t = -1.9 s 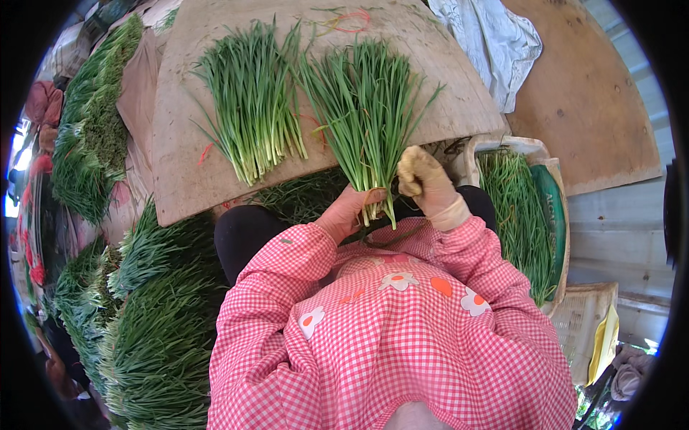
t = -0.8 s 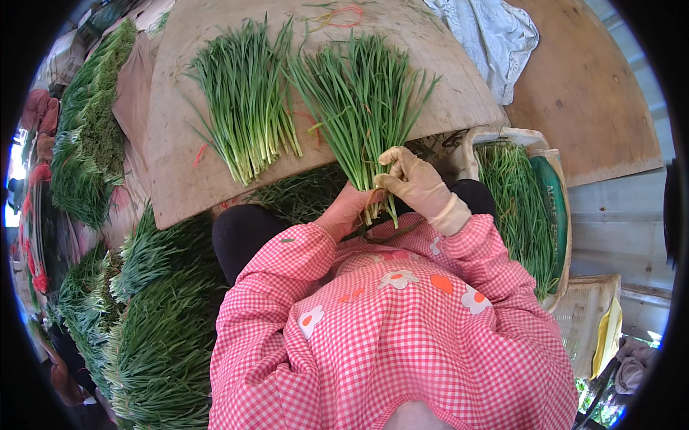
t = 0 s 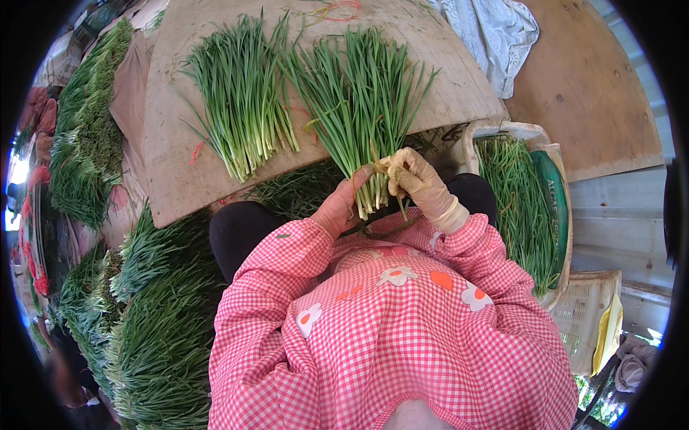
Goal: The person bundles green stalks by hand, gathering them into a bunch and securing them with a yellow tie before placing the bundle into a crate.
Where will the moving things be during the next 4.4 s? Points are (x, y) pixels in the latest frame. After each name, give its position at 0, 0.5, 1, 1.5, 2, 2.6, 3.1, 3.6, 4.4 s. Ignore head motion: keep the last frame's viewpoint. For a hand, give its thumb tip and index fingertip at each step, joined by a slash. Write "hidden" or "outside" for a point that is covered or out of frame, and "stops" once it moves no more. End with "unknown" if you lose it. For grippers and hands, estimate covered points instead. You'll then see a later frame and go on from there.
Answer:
bunch of green chive stalks: (361, 112) (361, 112) (359, 109) (359, 108) (359, 111) (381, 112) (368, 114) stops
left hand: (368, 166)/(385, 168) (357, 164)/(379, 166) (369, 172)/(381, 173) (374, 178)/(384, 180) (376, 187)/(381, 183) (385, 202)/(386, 189) (379, 187)/(379, 180) (383, 191)/(382, 179) (375, 179)/(379, 173)
right hand: (395, 169)/(393, 173) (360, 191)/(363, 188) (465, 149)/(447, 160) (390, 175)/(390, 208) (373, 212)/(381, 245) (377, 117)/(381, 126) (399, 244)/(398, 236) (383, 171)/(381, 153) (409, 235)/(406, 231)

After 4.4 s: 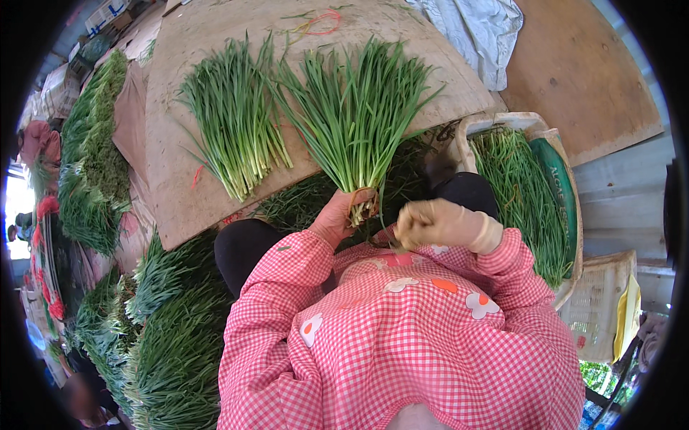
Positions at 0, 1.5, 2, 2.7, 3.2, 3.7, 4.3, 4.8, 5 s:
bunch of green chive stalks: (356, 123) (356, 125) (359, 123) (361, 120) (352, 121) (353, 122) (340, 117) (348, 124) (345, 127)
left hand: (369, 187)/(373, 180) (369, 184)/(379, 188) (364, 176)/(380, 182) (364, 190)/(376, 186) (364, 191)/(371, 187) (365, 185)/(375, 184) (369, 185)/(369, 174) (358, 188)/(372, 181) (349, 191)/(363, 186)
right hand: (405, 239)/(403, 235) (368, 239)/(370, 235) (357, 222)/(360, 208) (386, 174)/(382, 171) (381, 173)/(388, 175) (384, 213)/(391, 214) (372, 181)/(367, 165) (376, 176)/(362, 165) (370, 173)/(356, 160)

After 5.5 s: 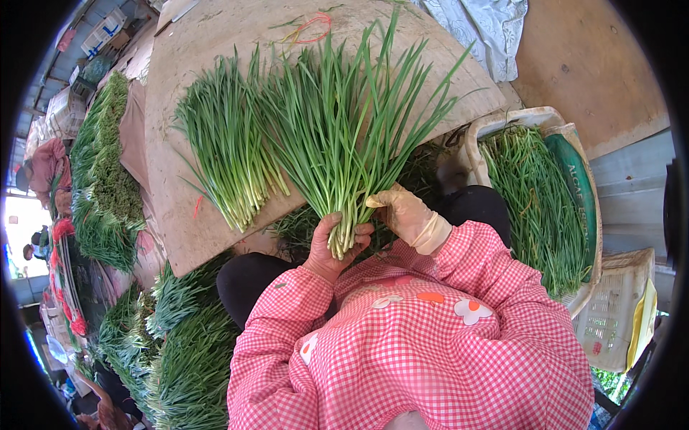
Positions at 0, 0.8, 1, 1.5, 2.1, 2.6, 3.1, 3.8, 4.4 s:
bunch of green chive stalks: (340, 145) (335, 147) (339, 148) (340, 144) (346, 141) (340, 132) (351, 130) (357, 133) (361, 138)
left hand: (338, 214)/(359, 200) (339, 210)/(359, 207) (342, 211)/(362, 210) (353, 213)/(371, 204) (375, 224)/(379, 206) (371, 224)/(372, 211) (380, 225)/(377, 208) (383, 228)/(382, 210) (384, 229)/(384, 208)
right hand: (370, 198)/(356, 183) (368, 201)/(373, 186) (369, 206)/(377, 204) (435, 136)/(430, 151) (371, 226)/(346, 206) (468, 164)/(467, 128) (357, 169)/(350, 158) (354, 160)/(364, 164) (367, 161)/(379, 161)

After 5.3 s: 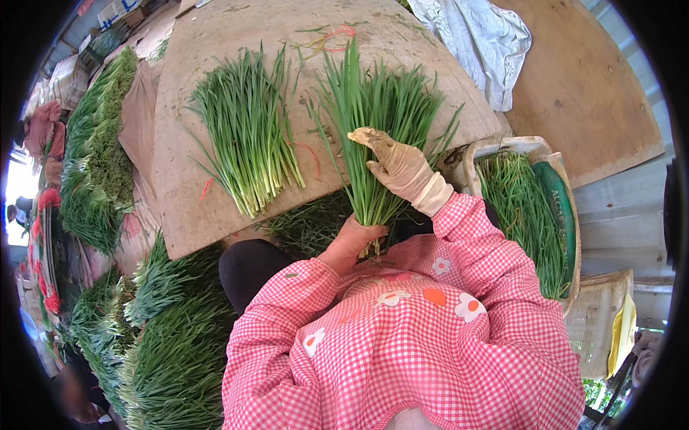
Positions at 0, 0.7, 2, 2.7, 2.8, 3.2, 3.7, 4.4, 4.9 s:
bunch of green chive stalks: (372, 146) (368, 153) (368, 144) (371, 143) (367, 147) (369, 150) (365, 137) (384, 125) (401, 127)
left hand: (385, 230)/(384, 211) (383, 228)/(382, 218) (378, 223)/(379, 214) (364, 214)/(377, 207) (364, 215)/(379, 211) (375, 224)/(381, 212) (375, 220)/(378, 207) (384, 209)/(373, 188) (396, 232)/(377, 191)
right hand: (373, 161)/(359, 134) (436, 128)/(434, 114) (471, 134)/(475, 136) (388, 192)/(379, 180) (389, 194)/(382, 182) (400, 177)/(395, 171) (490, 161)/(493, 142) (372, 220)/(365, 208) (381, 186)/(379, 178)

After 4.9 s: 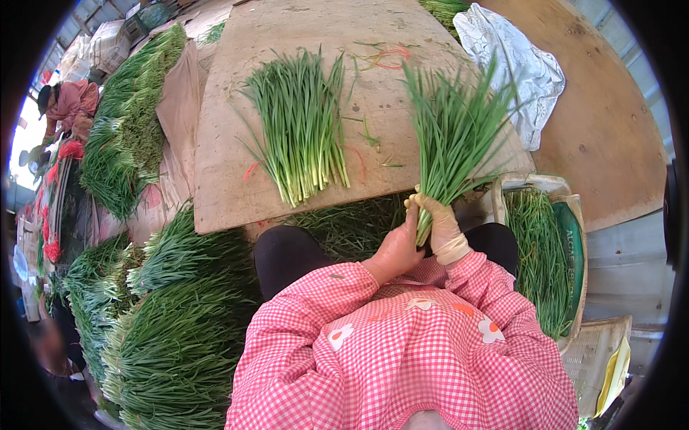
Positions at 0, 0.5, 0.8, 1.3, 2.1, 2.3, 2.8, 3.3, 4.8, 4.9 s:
bunch of green chive stalks: (447, 148) (391, 145) (446, 158) (455, 159) (411, 174) (407, 169) (442, 115) (428, 76) (321, 199) (329, 197)
left hand: (426, 245)/(414, 204) (369, 201)/(366, 197) (374, 200)/(372, 198) (407, 206)/(417, 205) (415, 207)/(428, 204) (414, 206)/(423, 199) (437, 193)/(422, 134) (427, 132)/(411, 87) (297, 169)/(300, 162) (309, 172)/(310, 161)
right hand: (421, 198)/(420, 191) (401, 215)/(391, 212) (433, 202)/(426, 204) (450, 209)/(427, 204) (425, 237)/(393, 269) (432, 263)/(414, 255) (431, 143)/(426, 120) (411, 120)/(408, 92) (480, 187)/(472, 190) (447, 201)/(445, 185)

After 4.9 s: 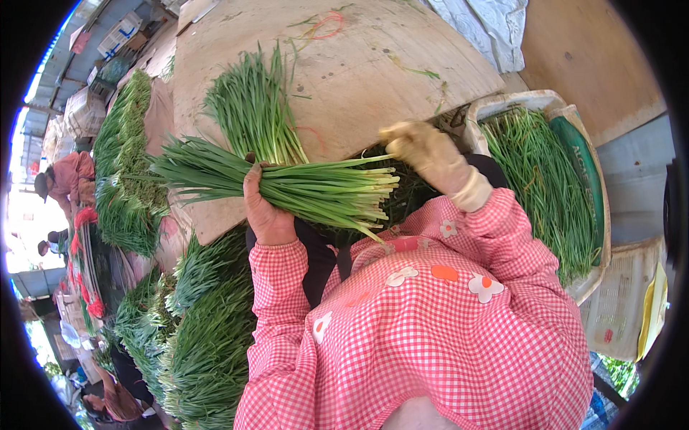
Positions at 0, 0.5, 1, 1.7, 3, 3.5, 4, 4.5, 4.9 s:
bunch of green chive stalks: (282, 183) (270, 185) (268, 186) (262, 186) (251, 204) (236, 216) (242, 182) (304, 130) (365, 130)
left hand: (255, 168)/(255, 157) (232, 179)/(237, 169) (232, 184)/(236, 170) (228, 183)/(237, 173) (210, 200)/(214, 183) (207, 216)/(203, 180) (236, 183)/(239, 149) (349, 174)/(340, 150) (376, 186)/(374, 165)
right hand: (391, 150)/(388, 134) (405, 155)/(402, 173) (344, 198)/(342, 213) (314, 191)/(311, 198) (414, 141)/(404, 153) (361, 210)/(362, 214) (370, 208)/(371, 212) (381, 141)/(370, 123) (400, 101)/(395, 99)

